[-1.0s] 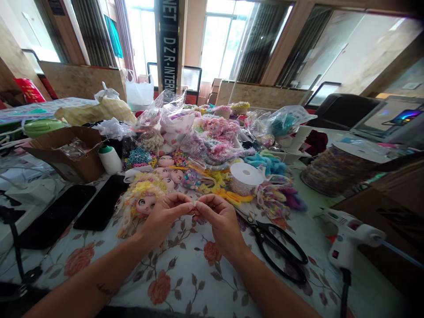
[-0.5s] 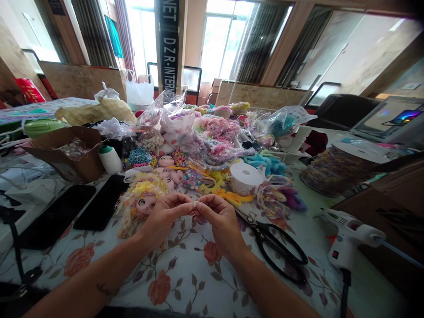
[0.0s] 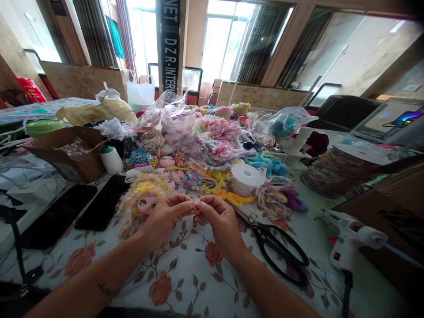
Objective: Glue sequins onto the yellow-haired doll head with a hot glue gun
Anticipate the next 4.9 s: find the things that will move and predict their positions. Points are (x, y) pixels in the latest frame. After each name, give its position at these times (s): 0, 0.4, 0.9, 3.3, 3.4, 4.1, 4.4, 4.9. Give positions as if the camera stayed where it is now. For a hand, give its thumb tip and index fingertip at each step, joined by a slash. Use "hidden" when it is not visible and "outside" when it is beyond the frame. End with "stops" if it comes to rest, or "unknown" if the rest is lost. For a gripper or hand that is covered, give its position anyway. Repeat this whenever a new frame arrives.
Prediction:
white hot glue gun: (351, 237) (351, 237) (351, 237) (370, 245) (369, 256) (243, 270) (240, 269) (239, 268)
small translucent sequin ornament: (196, 204) (197, 205) (197, 206) (197, 208) (198, 206) (199, 210) stops
left hand: (196, 201)/(194, 204) (196, 202)/(196, 205) (197, 204)/(198, 206) (197, 207)/(195, 209) (197, 207)/(195, 209) (198, 209)/(197, 211) stops
right hand: (199, 201)/(200, 203) (199, 202)/(200, 206) (198, 203)/(198, 207) (331, 245)/(356, 270) (319, 248)/(320, 259) (218, 267)/(215, 273) (217, 267)/(213, 291) (217, 266)/(216, 299)

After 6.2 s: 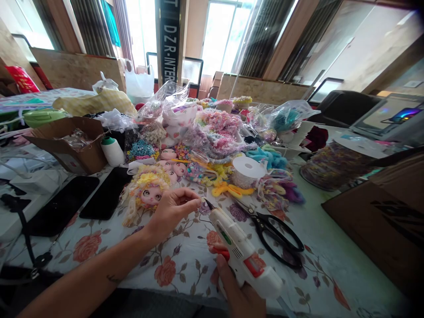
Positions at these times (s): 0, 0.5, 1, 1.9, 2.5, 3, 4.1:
white hot glue gun: (242, 251) (272, 242) (353, 220) (351, 223) stops
small translucent sequin ornament: (202, 201) (205, 202) (206, 203) (205, 203) (202, 199) (194, 185) (204, 200)
small translucent sequin: (219, 216) (219, 216) (219, 216) (219, 216) (214, 212) (209, 208) (206, 199)
left hand: (203, 200)/(201, 202) (205, 202)/(203, 204) (204, 202)/(203, 206) (204, 203)/(203, 206) (203, 199)/(201, 202) (192, 187)/(190, 188) (203, 199)/(202, 201)
right hand: (220, 250)/(216, 247) (250, 241)/(243, 237) (334, 218)/(335, 236) (223, 222)/(222, 226) (236, 229)/(223, 229) (209, 204)/(213, 207) (204, 199)/(205, 200)

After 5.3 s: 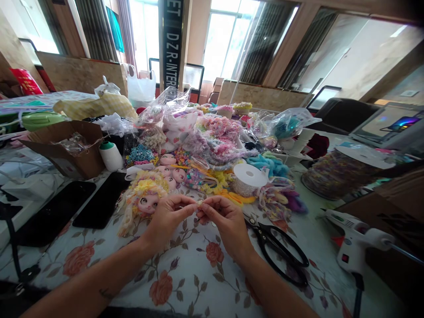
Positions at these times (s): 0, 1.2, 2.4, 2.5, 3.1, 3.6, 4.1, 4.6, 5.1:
small translucent sequin ornament: (198, 204) (199, 205) (200, 203) (200, 204) (200, 207) (200, 208) (199, 209) (200, 211) (202, 213)
left hand: (199, 206)/(199, 207) (200, 205)/(199, 208) (200, 204)/(199, 207) (201, 205)/(200, 207) (202, 206)/(199, 208) (200, 207)/(198, 209) (200, 207)/(197, 211) (200, 211)/(197, 214) (200, 213)/(199, 217)
right hand: (202, 203)/(203, 205) (202, 203)/(206, 207) (204, 203)/(202, 205) (204, 204)/(203, 207) (201, 207)/(202, 209) (201, 209)/(202, 210) (202, 208)/(201, 210) (203, 210)/(203, 214) (204, 212)/(203, 217)

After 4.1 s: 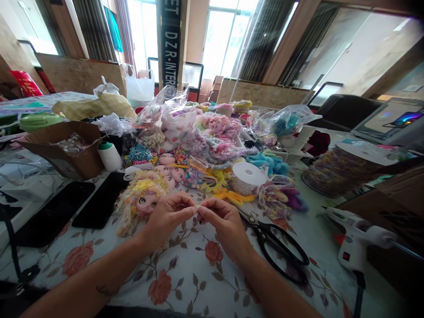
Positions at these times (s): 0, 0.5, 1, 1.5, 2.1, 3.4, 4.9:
right hand: (200, 207)/(200, 209) (201, 209)/(201, 213) (202, 211)/(201, 216) (203, 213)/(203, 221) (200, 214)/(200, 215) (203, 205)/(204, 208) (202, 207)/(203, 210)

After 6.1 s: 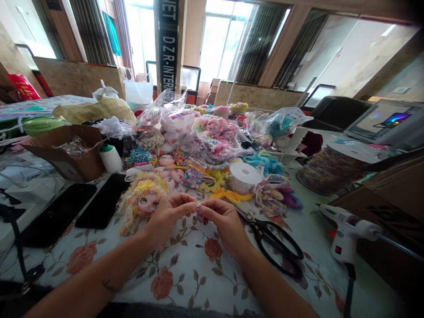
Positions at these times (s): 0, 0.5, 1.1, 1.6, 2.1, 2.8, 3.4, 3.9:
white hot glue gun: (348, 231) (348, 231) (348, 231) (348, 231) (376, 244) (238, 249) stops
left hand: (198, 202)/(199, 205) (199, 204)/(197, 207) (197, 203)/(195, 207) (199, 206)/(196, 211) (195, 202)/(192, 206) stops
right hand: (199, 206)/(199, 209) (199, 204)/(200, 209) (203, 201)/(202, 202) (360, 244)/(380, 246) (330, 235)/(325, 237) (215, 252)/(216, 281) (213, 250)/(216, 280) (213, 249)/(216, 281)

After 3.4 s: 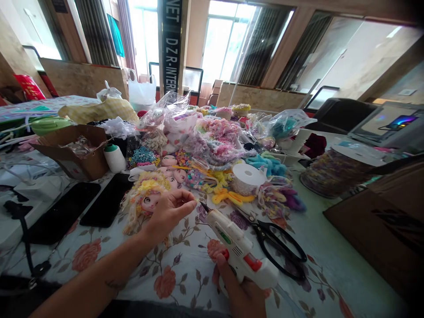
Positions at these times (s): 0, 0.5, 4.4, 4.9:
small translucent sequin ornament: (197, 201) (198, 202) (187, 224) (187, 222)
left hand: (199, 201)/(195, 204) (199, 201)/(196, 204) (180, 229)/(182, 233) (178, 230)/(182, 233)

